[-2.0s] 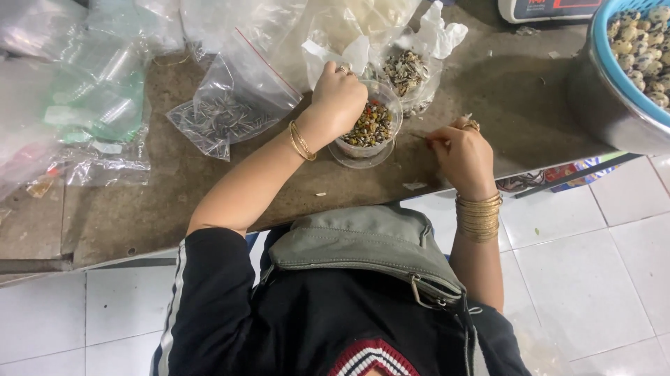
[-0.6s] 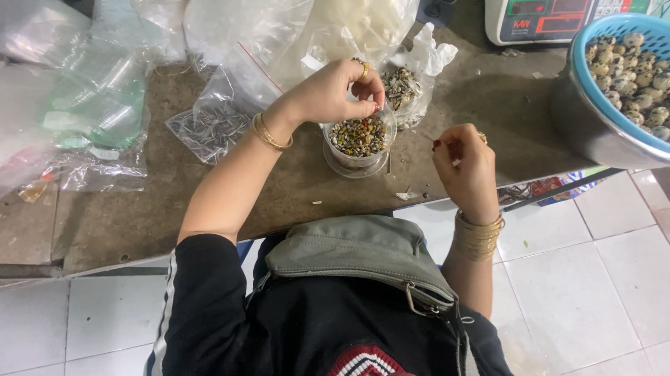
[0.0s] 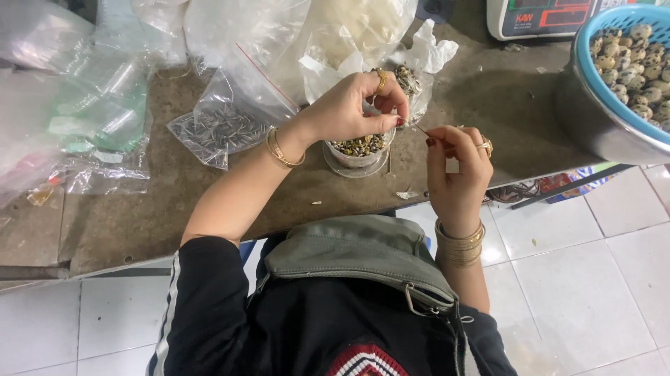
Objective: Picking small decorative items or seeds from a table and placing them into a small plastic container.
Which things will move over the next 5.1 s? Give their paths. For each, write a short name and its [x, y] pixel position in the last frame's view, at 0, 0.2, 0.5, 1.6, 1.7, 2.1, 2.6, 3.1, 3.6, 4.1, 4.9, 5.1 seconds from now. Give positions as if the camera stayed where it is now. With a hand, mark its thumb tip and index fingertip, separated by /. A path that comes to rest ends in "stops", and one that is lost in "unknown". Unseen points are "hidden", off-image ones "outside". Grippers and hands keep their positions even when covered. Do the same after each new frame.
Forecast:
left hand: [396, 119]/[402, 120] [401, 126]/[404, 124] [403, 129]/[405, 128] [411, 121]/[414, 119] [408, 112]/[413, 112] [394, 74]/[406, 74] [399, 126]/[401, 125] [406, 126]/[409, 129] [413, 129]/[416, 130] [414, 133]/[417, 131] stops
right hand: [439, 139]/[432, 132] [430, 138]/[426, 133] [432, 139]/[426, 136] [431, 130]/[427, 127] [435, 130]/[431, 127] [442, 132]/[435, 129] [424, 138]/[420, 134] [432, 139]/[427, 137] stops

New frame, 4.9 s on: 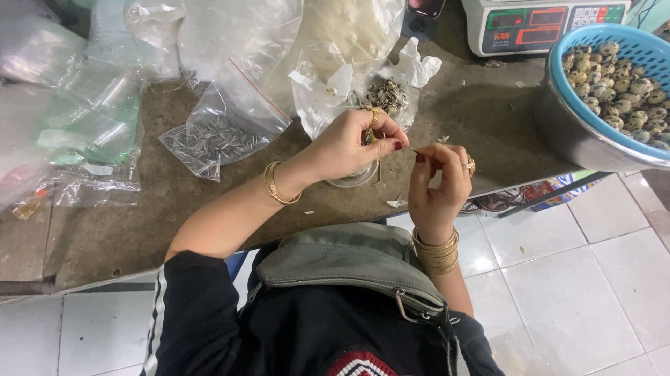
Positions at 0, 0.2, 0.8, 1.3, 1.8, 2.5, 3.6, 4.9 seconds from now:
thin toothpick: [412, 149] [411, 151] [413, 150] [413, 148] [409, 143] [392, 155] stops
left hand: [400, 146]/[405, 146] [402, 149]/[407, 146] [403, 149]/[407, 147] [400, 155]/[404, 151] [396, 313]/[410, 325] [355, 120]/[353, 120] [331, 124]/[337, 131] [340, 122]/[346, 123]
right hand: [426, 153]/[421, 152] [425, 153]/[420, 152] [425, 153]/[421, 151] [428, 153]/[422, 151] [426, 152]/[419, 150] [403, 160]/[398, 159] stops

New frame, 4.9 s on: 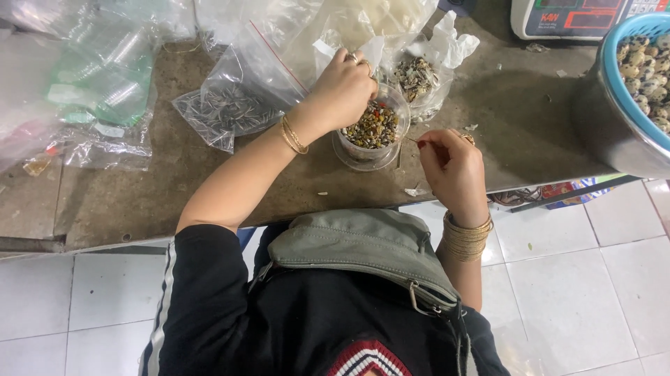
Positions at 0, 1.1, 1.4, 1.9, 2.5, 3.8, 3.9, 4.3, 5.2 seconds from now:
thin toothpick: [412, 140] [406, 135] stops
left hand: [363, 97]/[370, 98] [357, 100]/[367, 105] [356, 106]/[361, 113] [356, 101]/[362, 108] [354, 101]/[361, 113] [365, 121]/[367, 119] [367, 120]/[368, 120] [371, 123]/[371, 123] [347, 103]/[356, 108]
right hand: [427, 145]/[419, 144] [424, 143]/[414, 139] [420, 145]/[409, 140] [418, 144]/[408, 139] [418, 144]/[408, 138] [414, 143]/[407, 140] [413, 142]/[408, 139] [415, 141]/[410, 138] [419, 143]/[410, 139]

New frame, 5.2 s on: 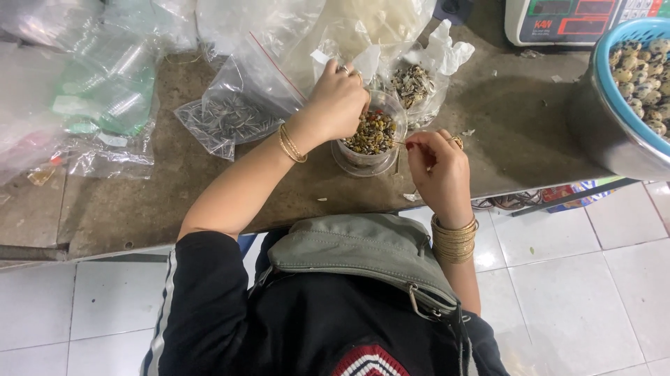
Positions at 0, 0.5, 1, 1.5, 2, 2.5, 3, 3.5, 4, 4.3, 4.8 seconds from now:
thin toothpick: [400, 142] [399, 141] [399, 141] [407, 137] [418, 132] [414, 134] [406, 136] [405, 133] [409, 128] [418, 122] [429, 119]
tiny snail shell: hidden hidden hidden hidden hidden hidden hidden [393, 127] [403, 124] [412, 121] [413, 108]
left hand: [346, 108]/[355, 113] [355, 113]/[356, 118] [354, 113]/[359, 120] [373, 136]/[383, 130] [372, 105]/[372, 104] [358, 114]/[363, 121] [360, 117]/[361, 123] [392, 127]/[390, 129] [397, 122]/[393, 124] [410, 115]/[410, 117] [411, 108]/[411, 107]
right hand: [417, 146]/[408, 143] [415, 146]/[407, 143] [417, 146]/[407, 143] [422, 141]/[414, 138] [433, 136]/[428, 134] [429, 137]/[423, 134] [422, 139]/[415, 136] [422, 136]/[416, 134] [425, 133]/[418, 130] [429, 126]/[421, 125] [436, 124]/[431, 123]

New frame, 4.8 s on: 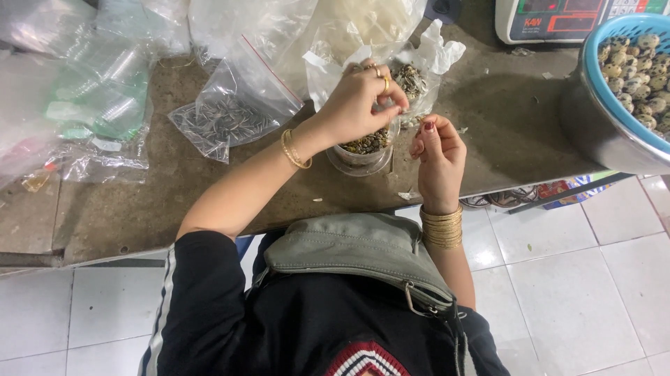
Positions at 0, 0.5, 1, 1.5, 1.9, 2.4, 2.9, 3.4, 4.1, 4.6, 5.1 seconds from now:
thin toothpick: [420, 120] [425, 122] [407, 127] [412, 126] [413, 127] [414, 128] [416, 127] [418, 127] [395, 145] [394, 145] [398, 138]
left hand: [402, 109]/[402, 108] [396, 92]/[407, 95] [398, 116]/[396, 117] [399, 124]/[403, 123] [402, 129]/[404, 127] [403, 132]/[406, 131] [404, 133]/[408, 133] [395, 308]/[407, 319] [363, 102]/[353, 100] [356, 103]/[349, 105] [351, 111]/[359, 117]
right hand: [427, 125]/[422, 123] [432, 125]/[426, 123] [419, 131]/[413, 128] [425, 131]/[418, 128] [425, 133]/[418, 128] [425, 131]/[419, 128] [428, 131]/[422, 128] [433, 132]/[426, 130] [408, 150]/[403, 149] [407, 150]/[401, 150] [413, 146]/[407, 145]

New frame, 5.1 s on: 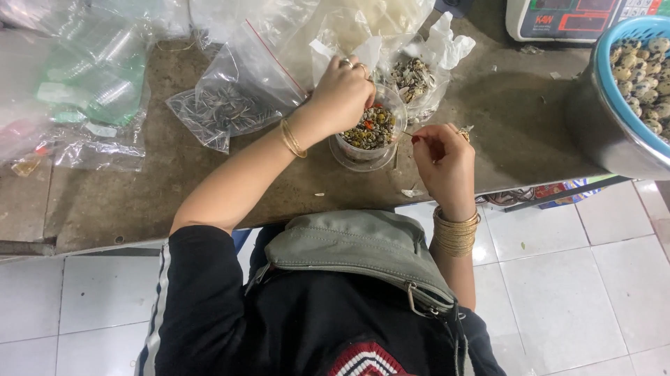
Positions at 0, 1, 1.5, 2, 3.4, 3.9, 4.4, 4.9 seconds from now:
thin toothpick: [406, 133] [407, 132] [402, 134] [412, 126] [420, 122] [422, 126] [436, 124] [421, 129]
tiny snail shell: hidden hidden hidden [404, 119] [419, 121] [420, 123] [407, 73] hidden
left hand: [358, 102]/[366, 109] [354, 100]/[358, 104] [353, 106]/[355, 111] [399, 121]/[401, 121] [417, 120]/[419, 120] [417, 123]/[420, 118] [409, 68]/[401, 72] [411, 123]/[412, 120]
right hand: [421, 141]/[415, 140] [420, 142]/[414, 138] [417, 143]/[411, 140] [424, 133]/[421, 129] [428, 129]/[424, 125] [428, 131]/[425, 128] [442, 129]/[436, 129] [429, 128]/[426, 130]

